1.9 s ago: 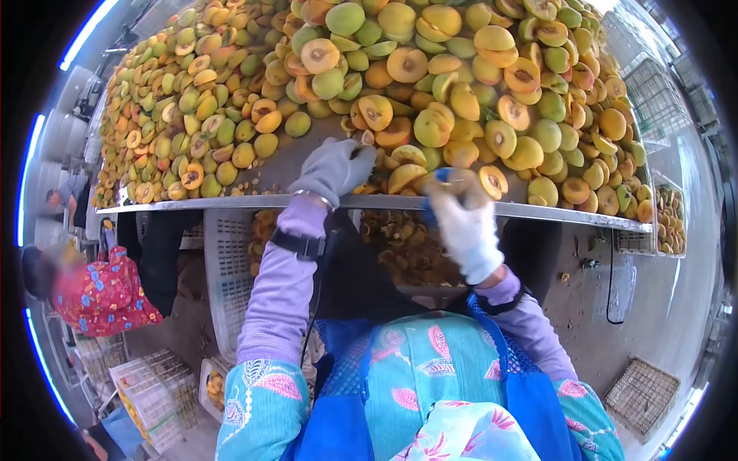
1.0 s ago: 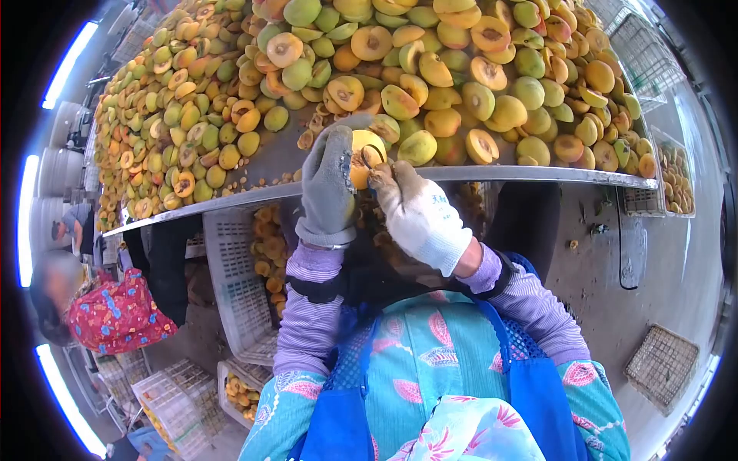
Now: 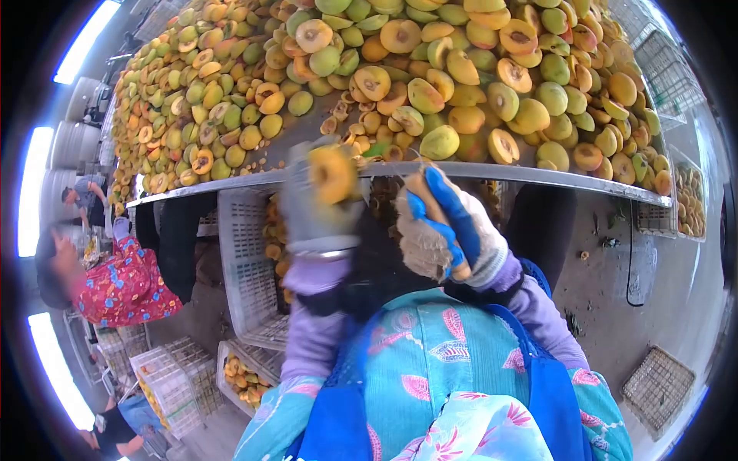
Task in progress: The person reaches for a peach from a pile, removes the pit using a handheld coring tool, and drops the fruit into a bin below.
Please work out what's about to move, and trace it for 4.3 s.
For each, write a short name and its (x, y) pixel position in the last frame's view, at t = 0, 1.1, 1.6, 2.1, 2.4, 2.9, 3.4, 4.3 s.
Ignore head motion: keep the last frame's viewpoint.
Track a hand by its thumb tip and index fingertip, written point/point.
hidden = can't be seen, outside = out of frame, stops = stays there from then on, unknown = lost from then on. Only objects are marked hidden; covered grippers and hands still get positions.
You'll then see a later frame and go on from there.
wooden-handled coring tool: (429, 202) (403, 161) (407, 167) (411, 179) (409, 190) (414, 212) (394, 158) (393, 206)
yellow peach half: (370, 83) (396, 140) (411, 140) (413, 139) (412, 154) hidden hidden hidden
yellow-orange peach half: hidden (342, 112) (342, 112) (342, 112) (342, 112) (361, 125) (380, 138) (394, 167)
left hand: (322, 162)/(333, 153) (395, 134)/(391, 113) (402, 118)/(410, 120) (405, 104)/(421, 120) (399, 118)/(423, 130) (335, 104)/(317, 103) (358, 115)/(379, 109) (397, 136)/(406, 151)
right hand: (436, 169)/(419, 211) (400, 161)/(414, 175) (406, 163)/(404, 178) (411, 154)/(399, 189) (414, 163)/(398, 199) (417, 193)/(411, 225) (388, 159)/(406, 165) (392, 175)/(380, 217)

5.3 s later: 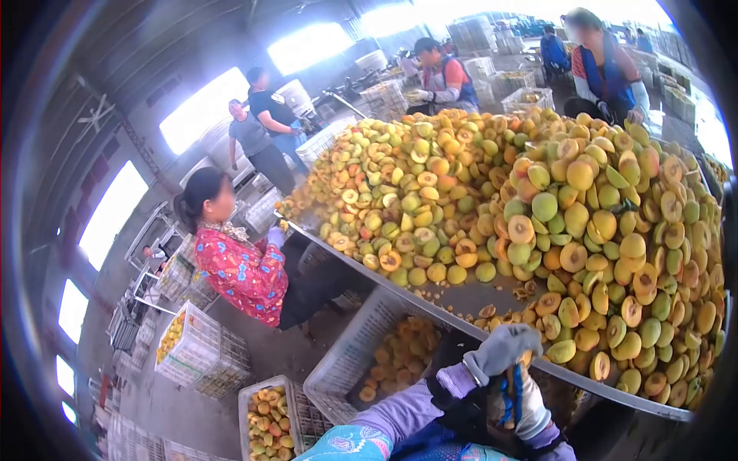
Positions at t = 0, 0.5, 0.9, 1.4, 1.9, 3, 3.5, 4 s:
wooden-handled coring tool: (507, 392) (531, 399) (557, 395) (559, 388) (536, 356) (521, 379) (559, 376) (541, 358)
orange peach half: hidden hidden hidden (553, 316) (553, 316) (553, 316) (561, 317) (541, 343)
left hand: (534, 345)/(538, 350) (465, 319)/(462, 318) (553, 336)/(560, 329) (532, 321)/(533, 310) (533, 335)/(539, 324) (523, 321)/(538, 337) (555, 313)/(552, 295) (536, 325)/(544, 321)
right hand: (524, 363)/(508, 386) (540, 380)/(525, 399) (570, 373)/(552, 391) (571, 369)/(555, 381) (535, 356)/(533, 367) (534, 360)/(519, 382) (561, 369)/(548, 381) (542, 359)/(536, 370)

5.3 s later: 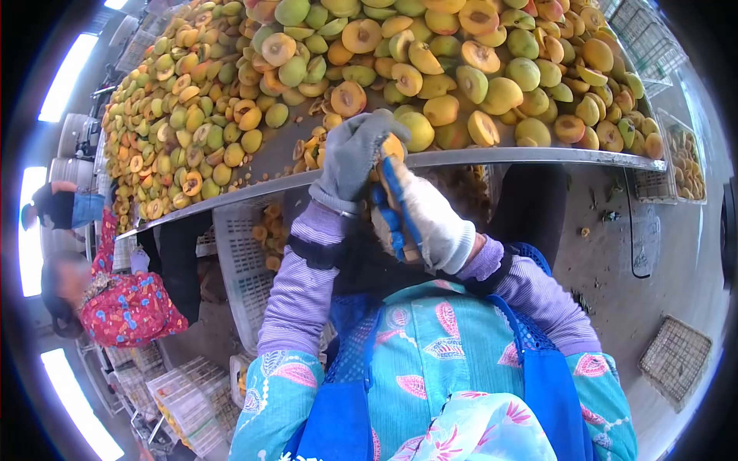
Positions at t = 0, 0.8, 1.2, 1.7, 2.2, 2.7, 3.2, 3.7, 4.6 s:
wooden-handled coring tool: (390, 194) (401, 200) (420, 179) (377, 150) (380, 182) (383, 200) (415, 122) (366, 152) (396, 204)
orange peach half: (390, 150) (276, 193) hidden hidden hidden hidden hidden hidden hidden
reddish-orange peach half: (348, 98) (348, 98) (361, 93) (366, 134) (378, 136) (275, 208) hidden hidden hidden
yellow-green peach half: (359, 75) (359, 75) (359, 75) (359, 75) (359, 75) (359, 75) (363, 79) (343, 121) (266, 193)
left hand: (392, 119)/(400, 131) (274, 176)/(283, 172) (363, 97)/(345, 81) (358, 120)/(366, 111) (364, 108)/(386, 119) (270, 185)/(270, 187) (363, 92)/(355, 89) (334, 119)/(352, 111) (257, 172)/(265, 171)
right hand: (389, 159)/(383, 200) (406, 162)/(401, 206) (416, 152)/(409, 185) (374, 145)/(378, 161) (383, 146)/(370, 188) (389, 171)/(385, 213) (412, 126)/(409, 142) (365, 147)/(370, 168) (402, 172)/(397, 213)

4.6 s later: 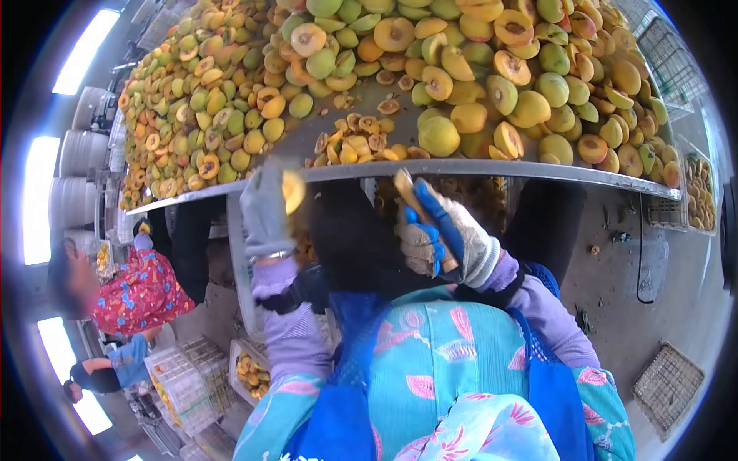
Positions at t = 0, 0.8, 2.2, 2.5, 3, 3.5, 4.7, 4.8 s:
wooden-handled coring tool: (420, 211) (419, 166) (414, 219) (457, 203) (440, 146) (412, 156) (403, 208) (382, 225)
large yellow-green peach half: (438, 135) (409, 144) (281, 207) hidden hidden hidden hidden hidden
small green peach half: (430, 119) (430, 119) (430, 119) (422, 120) (407, 123) (398, 134) (384, 155) (305, 185)
left hand: (279, 164)/(287, 162) (400, 123)/(415, 120) (279, 187)/(277, 187) (453, 123)/(424, 113) (411, 113)/(415, 118) (372, 112)/(400, 109) (367, 134)/(399, 139) (320, 172)/(325, 162)
right hand: (428, 179)/(419, 219) (420, 164)/(423, 182) (426, 184)/(416, 229) (465, 176)/(451, 216) (441, 148)/(434, 158) (412, 154)/(409, 175) (416, 176)/(416, 228) (392, 206)/(393, 263)

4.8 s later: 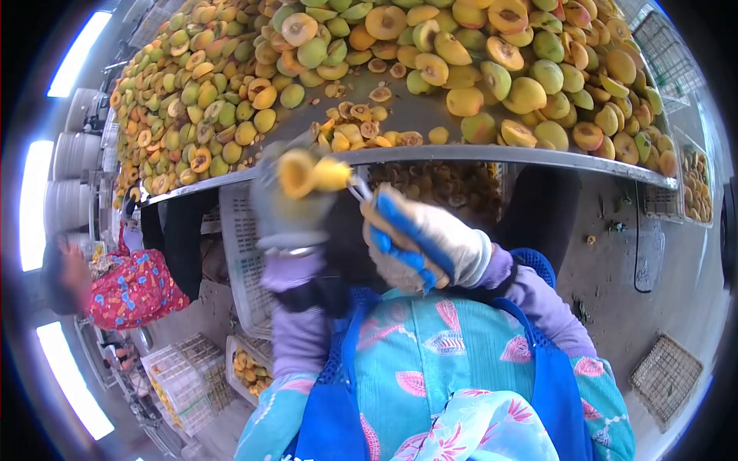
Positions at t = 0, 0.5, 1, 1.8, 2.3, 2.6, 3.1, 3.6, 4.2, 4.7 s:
wooden-handled coring tool: (375, 210) (413, 98) (420, 118) (422, 88) outside outside (402, 13) (462, 107) (362, 153) (378, 165)
yellow-green peach half: hidden hidden hidden hidden hidden hidden hidden (325, 146) (344, 136) (360, 139)
bunch of peach pits and scraps: (360, 127) (380, 123) (423, 183) hidden hidden hidden hidden hidden hidden hidden
left hand: (312, 159)/(316, 149) (355, 104)/(344, 109) (407, 137)/(408, 127) (437, 129)/(432, 131) outside outside (362, 101)/(345, 70) (342, 152)/(327, 142) (331, 122)/(354, 114) (333, 113)/(367, 113)
right hand: (385, 190)/(387, 248) (407, 94)/(423, 109) (416, 119)/(426, 125) (421, 71)/(423, 107) outside outside (400, 25)/(405, 9) (447, 119)/(455, 103) (358, 160)/(371, 162) (379, 167)/(387, 169)

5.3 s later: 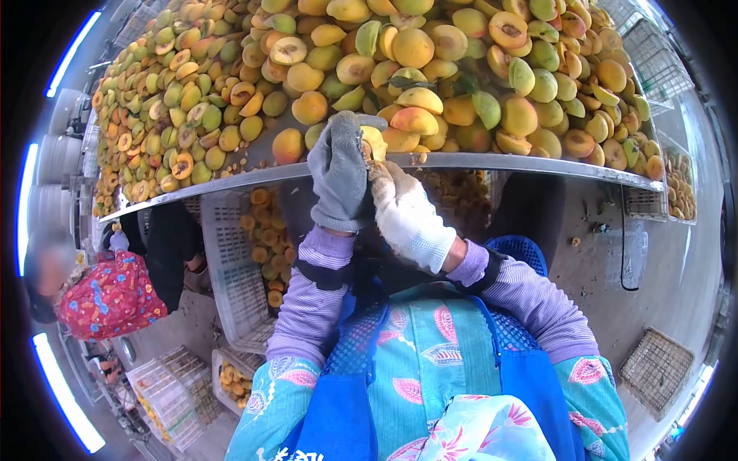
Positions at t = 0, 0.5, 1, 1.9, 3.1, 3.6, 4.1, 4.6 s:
wooden-handled coring tool: (378, 173) (415, 205) (394, 208) (373, 156) (367, 226) (376, 217) (412, 200) (406, 193)
yellow-green peach half: (372, 145) (272, 199) hidden hidden hidden hidden hidden hidden
red-blushed yellow peach half: (287, 145) (287, 145) (285, 129) (352, 141) (354, 174) (354, 162) hidden hidden
left hand: (343, 117)/(372, 123) (265, 167)/(273, 173) (293, 134)/(280, 113) (350, 129)/(357, 119) (307, 151)/(353, 146) (321, 158)/(346, 158) (320, 137)/(305, 125) (318, 136)/(303, 113)
right hand: (377, 175)/(377, 172) (428, 175)/(412, 212) (391, 171)/(380, 204) (373, 156)/(378, 166) (373, 191)/(372, 237) (389, 186)/(377, 233) (415, 178)/(405, 207) (413, 186)/(405, 204)

